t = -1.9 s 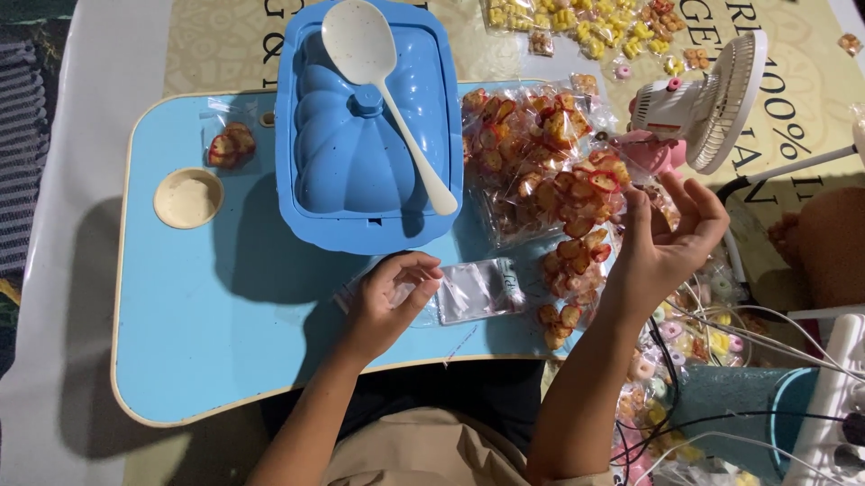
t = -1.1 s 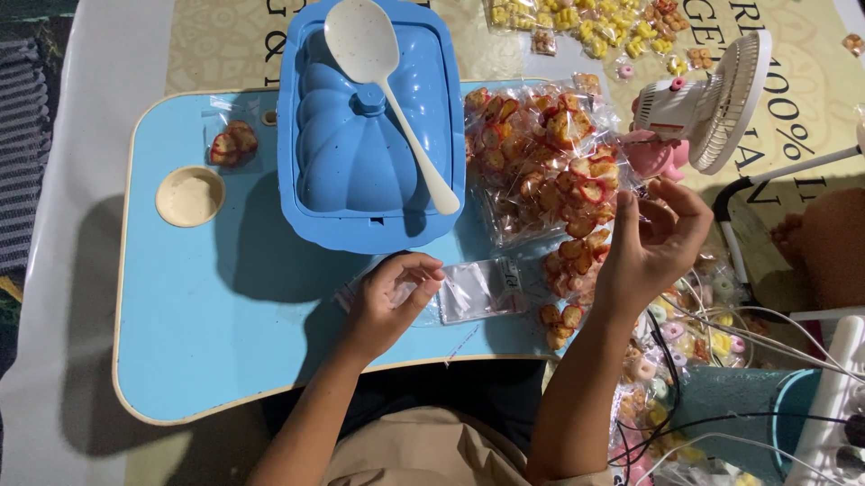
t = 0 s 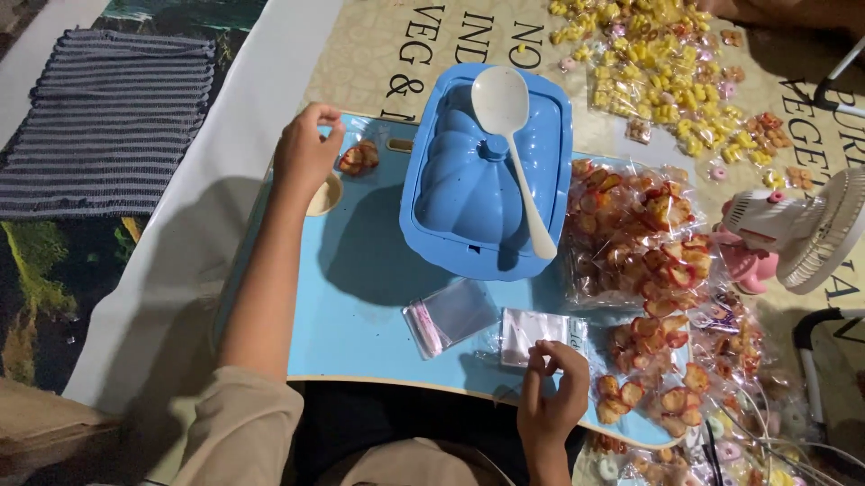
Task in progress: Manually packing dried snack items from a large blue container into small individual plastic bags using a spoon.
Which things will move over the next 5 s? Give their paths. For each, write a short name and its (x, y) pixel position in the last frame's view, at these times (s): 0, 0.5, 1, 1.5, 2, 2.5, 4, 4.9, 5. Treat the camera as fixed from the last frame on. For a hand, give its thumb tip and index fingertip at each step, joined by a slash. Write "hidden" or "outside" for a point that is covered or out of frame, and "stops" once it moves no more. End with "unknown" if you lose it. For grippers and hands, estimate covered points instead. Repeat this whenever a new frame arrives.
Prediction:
small clear bag of red-edged chips: (357, 155) (357, 156) (349, 135) (367, 144) (535, 326) (571, 326) (558, 328) (554, 337) (551, 337)
left hand: (338, 130)/(336, 120) (345, 136)/(343, 127) (340, 125)/(341, 110) (343, 127)/(331, 104) (513, 322)/(512, 303) (527, 353)/(529, 326) (523, 338)/(516, 326) (538, 357)/(549, 319) (540, 367)/(548, 308)
right hand: (536, 361)/(546, 345) (535, 360)/(546, 345) (533, 360)/(546, 344) (537, 362)/(551, 347) (526, 350)/(562, 301) (570, 347)/(609, 314) (594, 339)/(606, 335) (582, 340)/(588, 338) (584, 336)/(592, 337)

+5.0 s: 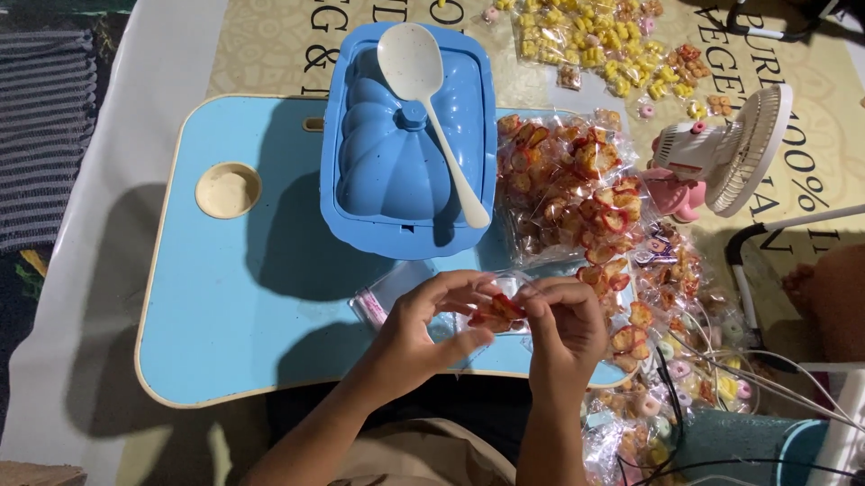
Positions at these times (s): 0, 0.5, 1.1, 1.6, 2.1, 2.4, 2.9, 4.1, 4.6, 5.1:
small clear bag of red-edged chips: (497, 308) (491, 307) (487, 315) (481, 315) (476, 322) (471, 326) (456, 341) (464, 322) (463, 317) (454, 322)
left hand: (488, 341)/(490, 279) (480, 322)/(487, 287) (478, 317)/(482, 294) (465, 303)/(459, 295) (467, 314)/(477, 297) (473, 317)/(478, 299) (462, 323)/(468, 313) (466, 316)/(465, 310) (454, 314)/(451, 307) (443, 318)/(441, 313)
right hand: (532, 300)/(540, 300) (516, 307)/(524, 299) (520, 304)/(524, 296) (518, 309)/(524, 298) (490, 302)/(499, 297) (481, 305)/(488, 292) (479, 315)/(480, 310) (486, 297)/(485, 296) (512, 296)/(508, 296) (534, 300)/(528, 295)

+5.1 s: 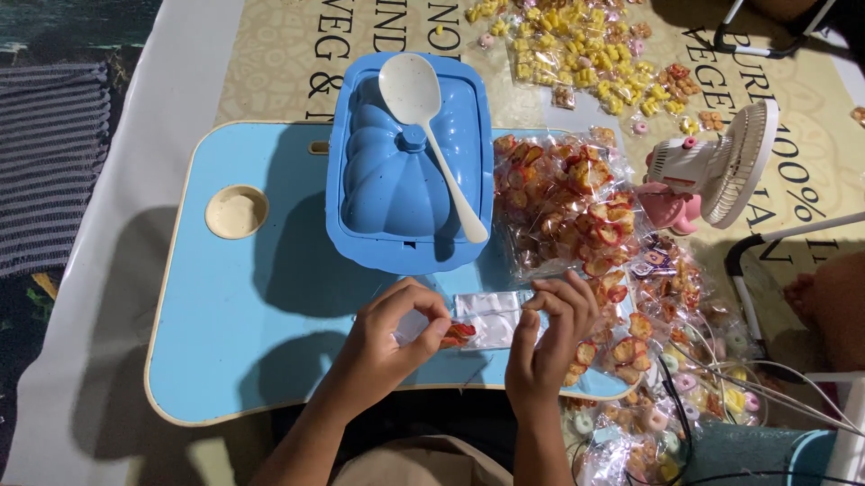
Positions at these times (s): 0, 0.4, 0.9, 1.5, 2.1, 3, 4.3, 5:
small clear bag of red-edged chips: (453, 332) (431, 329) (419, 325) (401, 326) (405, 311) (499, 315) (488, 315) (479, 321)
left hand: (442, 328)/(440, 323) (418, 324)/(415, 320) (406, 318)/(403, 316) (387, 305)/(382, 299) (392, 302)/(386, 295) (492, 343)/(483, 325) (479, 343)/(480, 302) (466, 312)/(467, 307)
right hand: (531, 309)/(525, 305) (549, 309)/(543, 305) (549, 308)/(542, 306) (535, 320)/(542, 314) (530, 341)/(538, 335) (489, 340)/(524, 318) (522, 323)/(525, 309) (506, 323)/(508, 323)

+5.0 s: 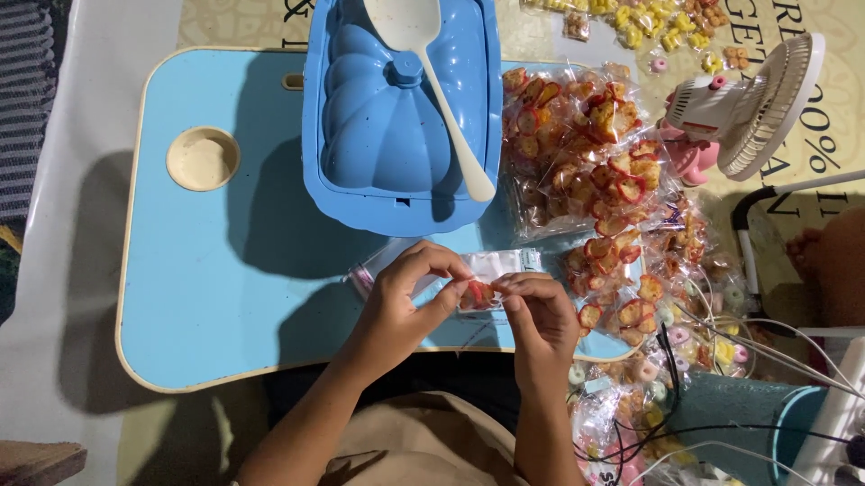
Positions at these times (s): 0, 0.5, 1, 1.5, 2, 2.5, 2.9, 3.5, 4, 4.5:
small clear bag of red-edged chips: (477, 293) (479, 290) (479, 290) (478, 285) (480, 276) (475, 292) (462, 285) (470, 269) (541, 281) (626, 281)
left hand: (464, 284)/(466, 280) (461, 286)/(457, 277) (463, 289)/(477, 276) (460, 275)/(474, 270) (462, 274)/(464, 275) (451, 283)/(453, 259) (465, 305)/(466, 273) (467, 290)/(464, 265) (455, 280)/(459, 265) (355, 268)/(371, 290)
right hand: (507, 294)/(508, 293) (518, 299)/(527, 299) (515, 298)/(512, 285) (504, 284)/(505, 270) (505, 277)/(501, 275) (502, 292)/(505, 282) (495, 300)/(497, 274) (481, 294)/(504, 248) (529, 291)/(569, 261) (627, 291)/(688, 281)

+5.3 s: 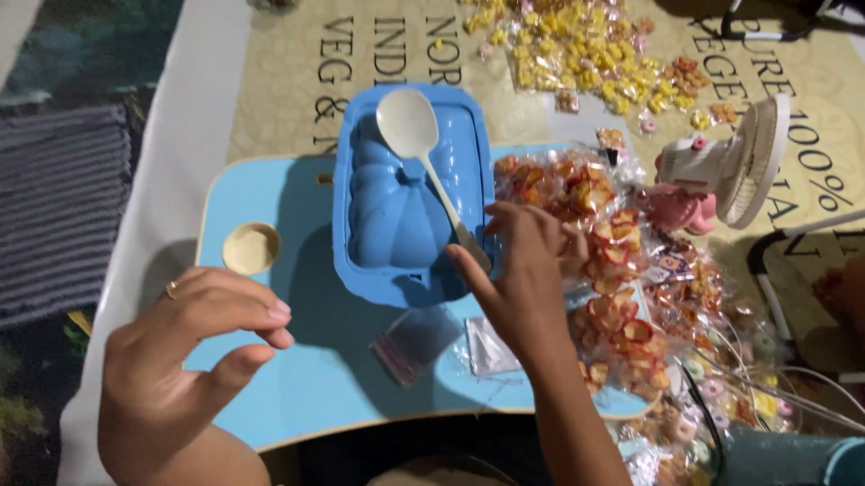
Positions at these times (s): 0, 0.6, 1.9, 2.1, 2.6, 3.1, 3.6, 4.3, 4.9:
white plastic spoon: (426, 163) (518, 164) (457, 163) (455, 180) (480, 155) (449, 199) (483, 250) (491, 272) (492, 278)
blue ribbed container lid: (411, 180) (426, 190) (307, 50) (306, 51) (322, 56) (331, 63) (386, 78) (423, 138) (428, 139)
left hand: (285, 350)/(273, 326) (415, 200)/(421, 159) (250, 38)/(214, 10) (253, 39)/(212, 8) (269, 40)/(229, 12) (279, 53)/(246, 18) (366, 81)/(351, 39) (425, 125)/(425, 107) (421, 122)/(422, 89)
right hand: (452, 252)/(489, 213) (524, 253)/(533, 229) (509, 207)/(492, 184) (529, 243)/(514, 217) (541, 204)/(531, 181) (507, 237)/(501, 223) (587, 320)/(567, 287) (572, 350)/(560, 305) (571, 350)/(560, 309)

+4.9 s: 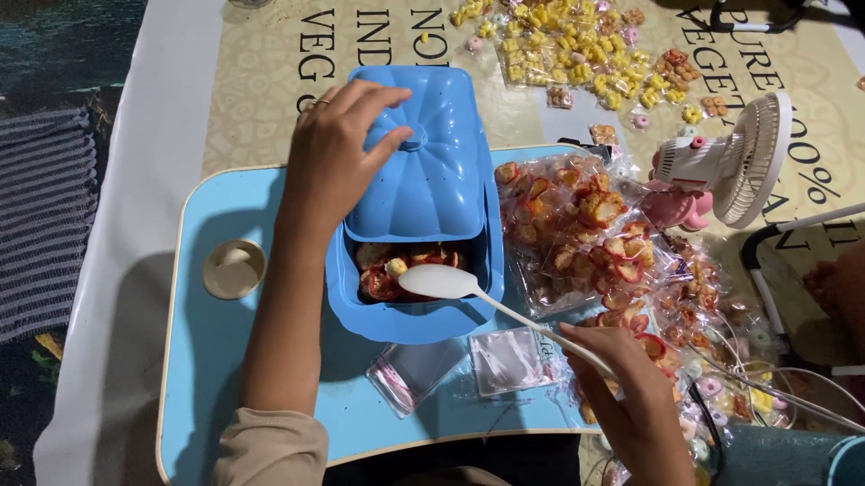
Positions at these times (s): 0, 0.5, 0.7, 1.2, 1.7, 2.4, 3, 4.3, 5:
white plastic spoon: (487, 298) (471, 292) (479, 282) (485, 278) (484, 262) (490, 252) (495, 249) (491, 252) (460, 269)
empty clear plastic bag: hidden hidden hidden hidden hidden (342, 380) (301, 417) (282, 344) (228, 283)
left hand: (404, 131)/(403, 95) (225, 297)/(142, 226) (363, 372)/(356, 316) (392, 374)/(378, 349) (367, 350)/(366, 339) (322, 370)/(346, 363) (286, 396)/(295, 396) (265, 343)/(264, 337) (203, 295)/(188, 277)
right hand: (572, 370)/(560, 329) (548, 364)/(545, 344) (537, 363)/(545, 349) (541, 351)/(535, 340) (538, 338)/(533, 325) (540, 336)/(537, 320) (545, 335)/(542, 319) (544, 334)/(549, 320) (550, 323)/(548, 326)

